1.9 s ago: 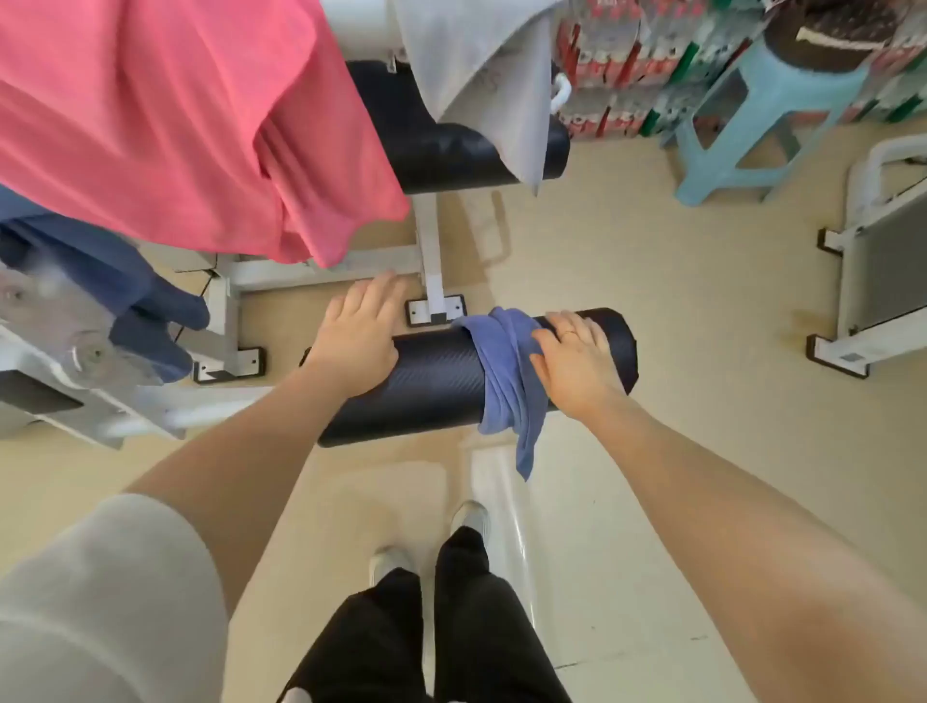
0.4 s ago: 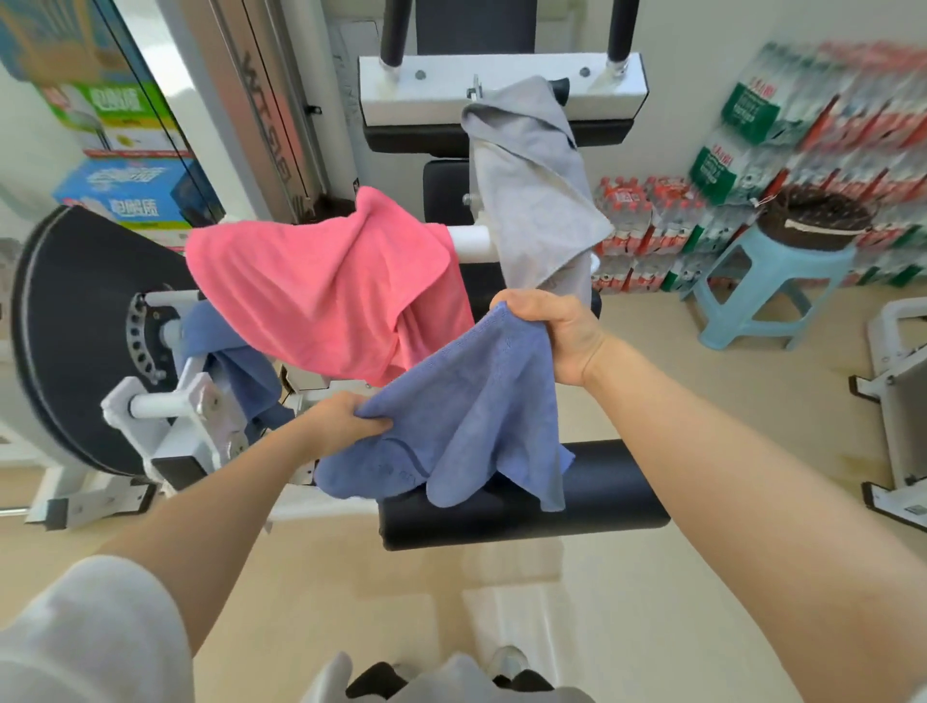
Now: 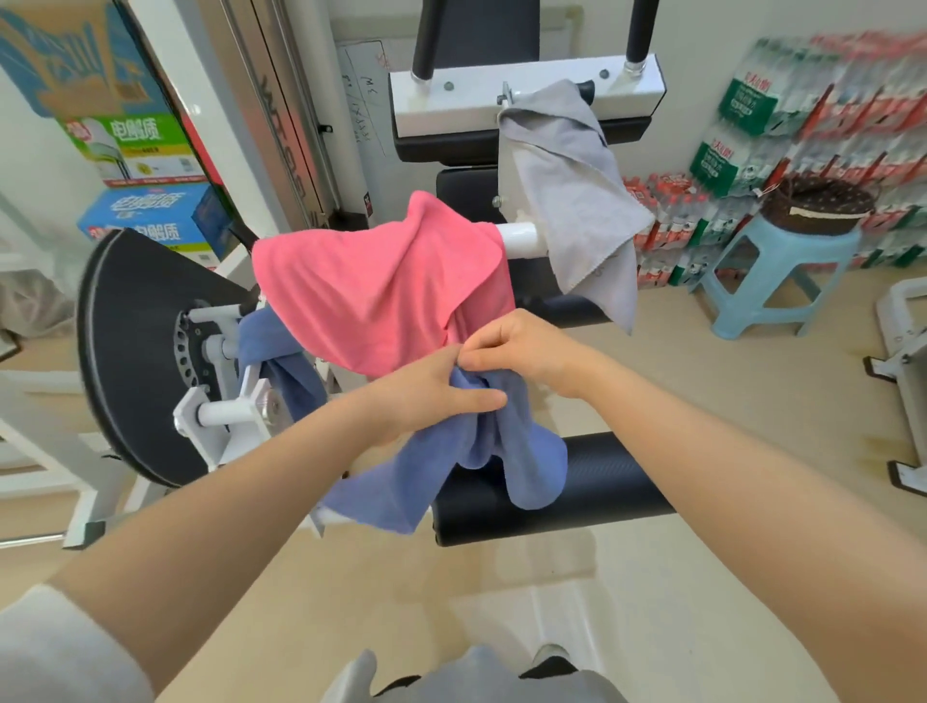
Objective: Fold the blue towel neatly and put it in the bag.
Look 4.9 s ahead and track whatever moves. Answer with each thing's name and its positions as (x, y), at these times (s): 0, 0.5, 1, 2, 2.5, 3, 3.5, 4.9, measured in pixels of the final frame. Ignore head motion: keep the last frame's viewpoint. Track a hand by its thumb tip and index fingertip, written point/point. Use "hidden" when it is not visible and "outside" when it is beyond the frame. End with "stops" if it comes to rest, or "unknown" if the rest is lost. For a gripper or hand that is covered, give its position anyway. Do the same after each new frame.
blue towel: (463, 442) (438, 402) (481, 481) (621, 410) (639, 437) (633, 435) (638, 437) (565, 399)
left hand: (498, 395)/(504, 386) (374, 284)/(386, 299) (509, 416)/(515, 409) (567, 367)/(544, 370) (622, 354)/(647, 366) (617, 377)/(624, 353) (608, 350)/(617, 350) (476, 310)/(486, 314)
right hand: (461, 362)/(456, 370) (498, 371)/(498, 376) (506, 391)/(491, 399) (643, 330)/(645, 336) (636, 359)/(637, 364) (630, 362)/(630, 366) (618, 361)/(652, 376) (661, 373)/(671, 374)

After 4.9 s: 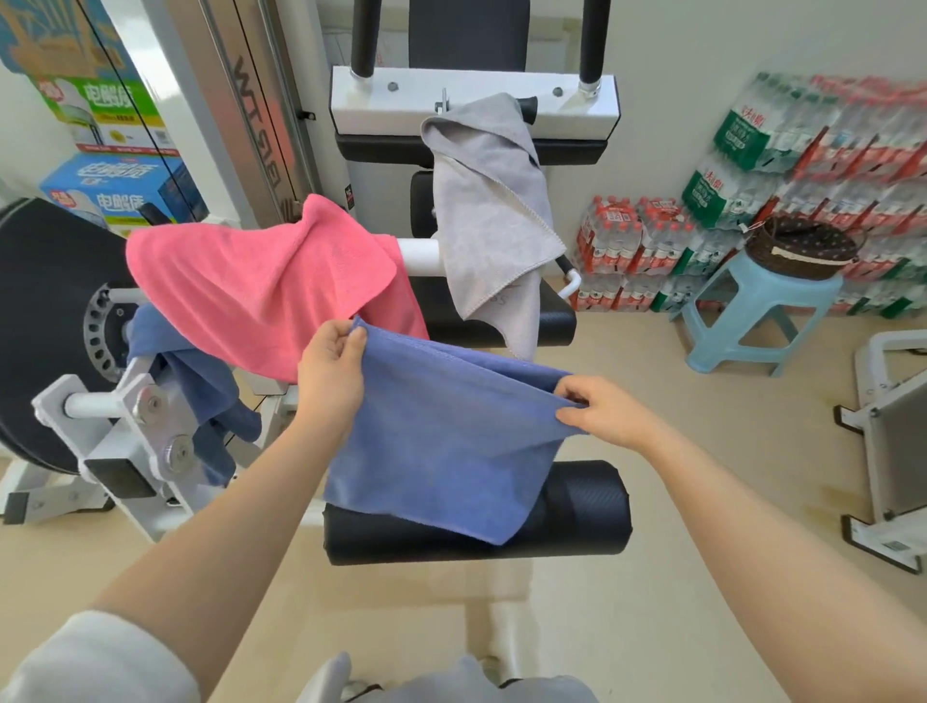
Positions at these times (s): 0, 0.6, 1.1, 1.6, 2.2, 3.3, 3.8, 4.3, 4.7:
blue towel: (442, 432) (474, 403) (477, 399) (484, 383) (490, 477) (485, 428) (483, 520) (479, 499) (477, 503)
left hand: (360, 327)/(370, 333) (372, 322)/(388, 333) (379, 326)/(393, 335) (388, 327)/(398, 322) (378, 428)/(381, 441) (372, 340)/(384, 346) (372, 473)/(379, 483) (380, 445)/(384, 446) (384, 497)/(386, 501)
right hand: (559, 413)/(563, 417) (588, 388)/(611, 401) (584, 385)/(596, 401) (591, 345)/(589, 351) (589, 477)/(598, 481) (606, 377)/(597, 377) (591, 515)/(586, 519) (571, 467)/(567, 471) (580, 471)/(574, 475)

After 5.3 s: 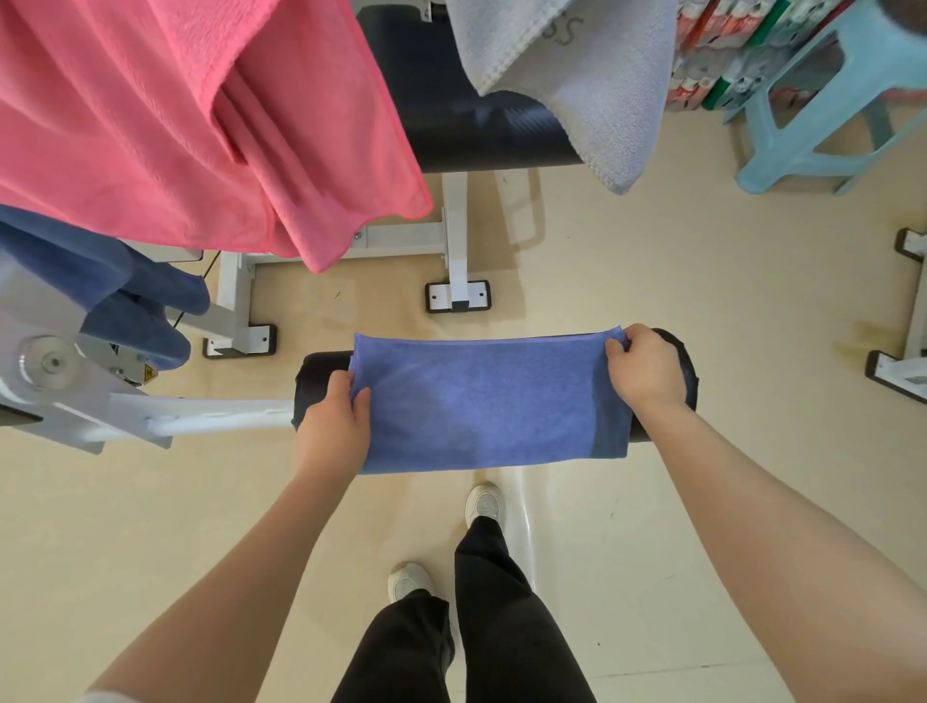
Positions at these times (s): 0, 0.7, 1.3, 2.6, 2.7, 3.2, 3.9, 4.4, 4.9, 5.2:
blue towel: (490, 401) (493, 401) (517, 400) (416, 399) (407, 401) (429, 401) (384, 379) (376, 379) (371, 398) (379, 399)
left hand: (357, 392)/(352, 392) (443, 460)/(422, 375) (518, 434)/(505, 340) (365, 379)/(361, 360) (366, 388)/(350, 348) (396, 488)/(406, 379) (391, 431)/(381, 360) (337, 372)/(348, 329) (363, 407)/(364, 343) (373, 396)/(365, 337)
right hand: (618, 335)/(617, 348) (583, 392)/(618, 350) (607, 380)/(626, 386) (383, 398)/(397, 351) (414, 403)/(428, 359) (444, 414)/(491, 368) (350, 408)/(387, 349) (340, 442)/(384, 376) (349, 428)/(421, 355) (362, 444)/(379, 441)

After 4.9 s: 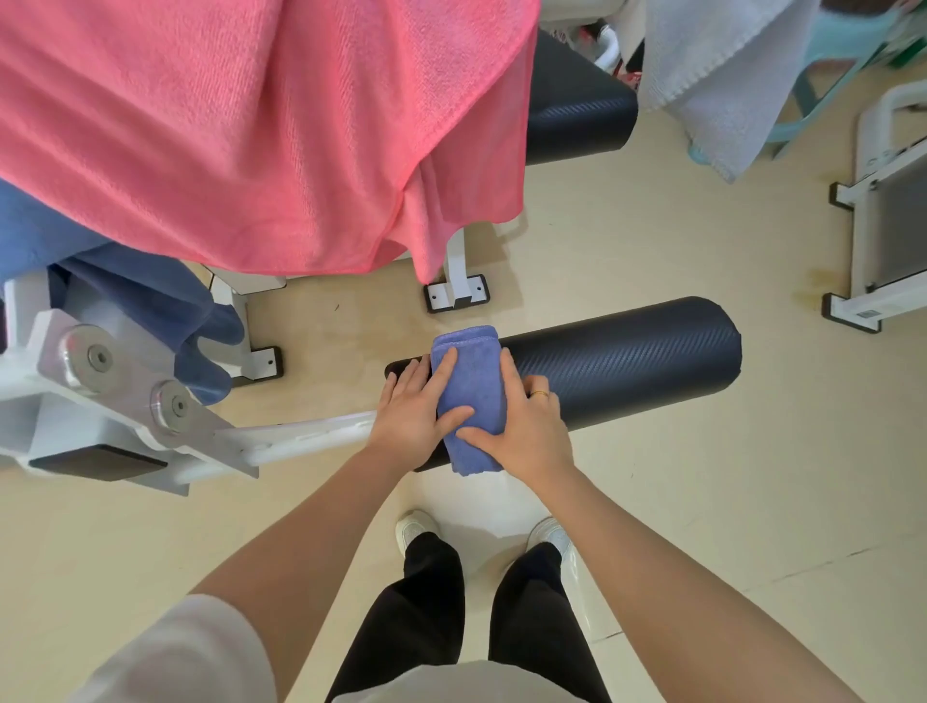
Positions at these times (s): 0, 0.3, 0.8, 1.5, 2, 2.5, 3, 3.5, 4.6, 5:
blue towel: (471, 394) (475, 395) (663, 391) outside outside outside outside outside outside outside
left hand: (474, 403)/(448, 345) (468, 393)/(447, 339) (654, 405)/(602, 320) outside outside outside outside outside outside outside
right hand: (457, 425)/(508, 348) (473, 438)/(481, 434) (699, 428)/(684, 399) outside outside outside outside outside outside outside

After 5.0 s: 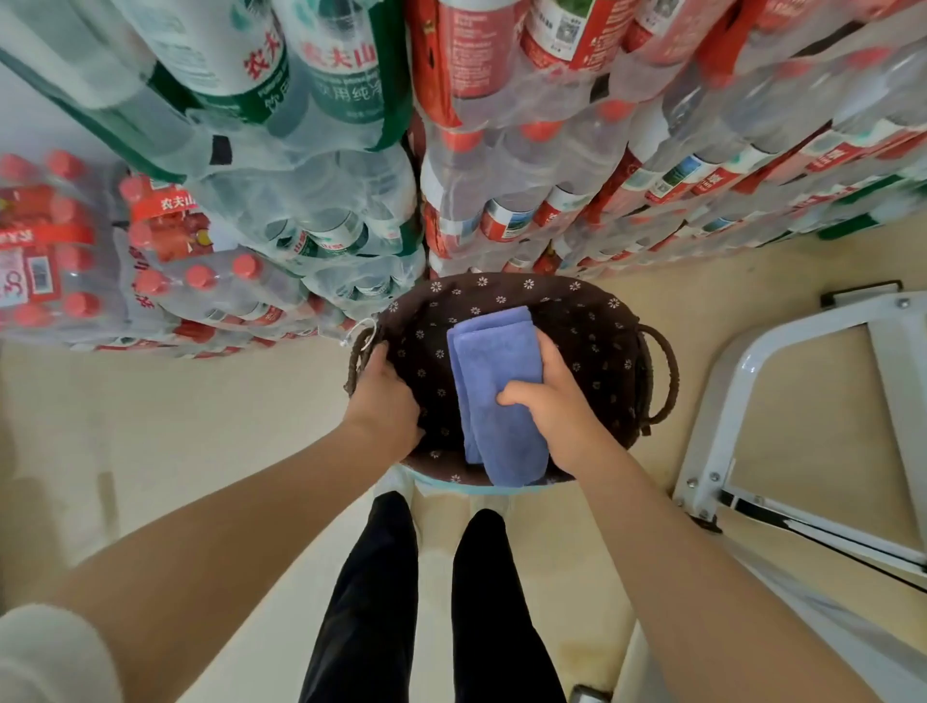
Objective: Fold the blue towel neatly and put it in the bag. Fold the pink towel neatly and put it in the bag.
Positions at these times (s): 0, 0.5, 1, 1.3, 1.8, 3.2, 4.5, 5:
blue towel: (498, 391) (426, 378) (408, 362) (421, 365) (405, 402) hidden hidden hidden
left hand: (426, 418)/(410, 388) (365, 460)/(361, 435) (336, 447)/(345, 458) (334, 441)/(331, 467) (319, 503)/(351, 447) unknown
right hand: (502, 398)/(502, 337) (410, 380)/(453, 331) (402, 381)/(443, 316) (415, 410)/(423, 345) (441, 481)/(421, 464) outside unknown

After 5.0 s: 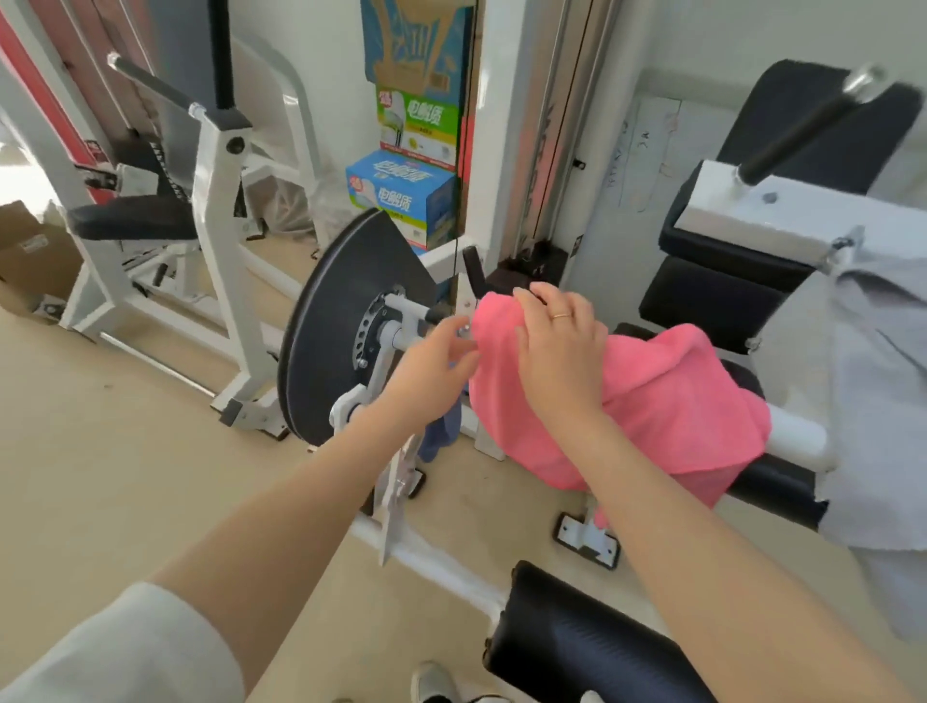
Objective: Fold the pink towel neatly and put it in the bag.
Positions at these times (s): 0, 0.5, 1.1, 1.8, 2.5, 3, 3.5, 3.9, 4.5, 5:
pink towel: (601, 399) (553, 386) (308, 496) (383, 553) (461, 525) (508, 573) (535, 539) (562, 597) (618, 643) (634, 607)
left hand: (478, 348)/(474, 315) (435, 365)/(466, 357) (248, 436)/(254, 429) (350, 474)/(390, 461) (439, 447)/(448, 474) (532, 523)/(528, 527) (483, 430)/(481, 442) (589, 547)/(567, 549) (654, 590)/(631, 588) (616, 506)/(617, 505)
right hand: (524, 329)/(520, 298) (463, 373)/(463, 378) (400, 409)/(396, 423) (349, 509)/(329, 498) (516, 483)/(509, 484) (513, 492)/(513, 498) (603, 534)/(594, 525) (625, 521)/(608, 550) (647, 585)/(635, 574) (759, 570)/(765, 528)

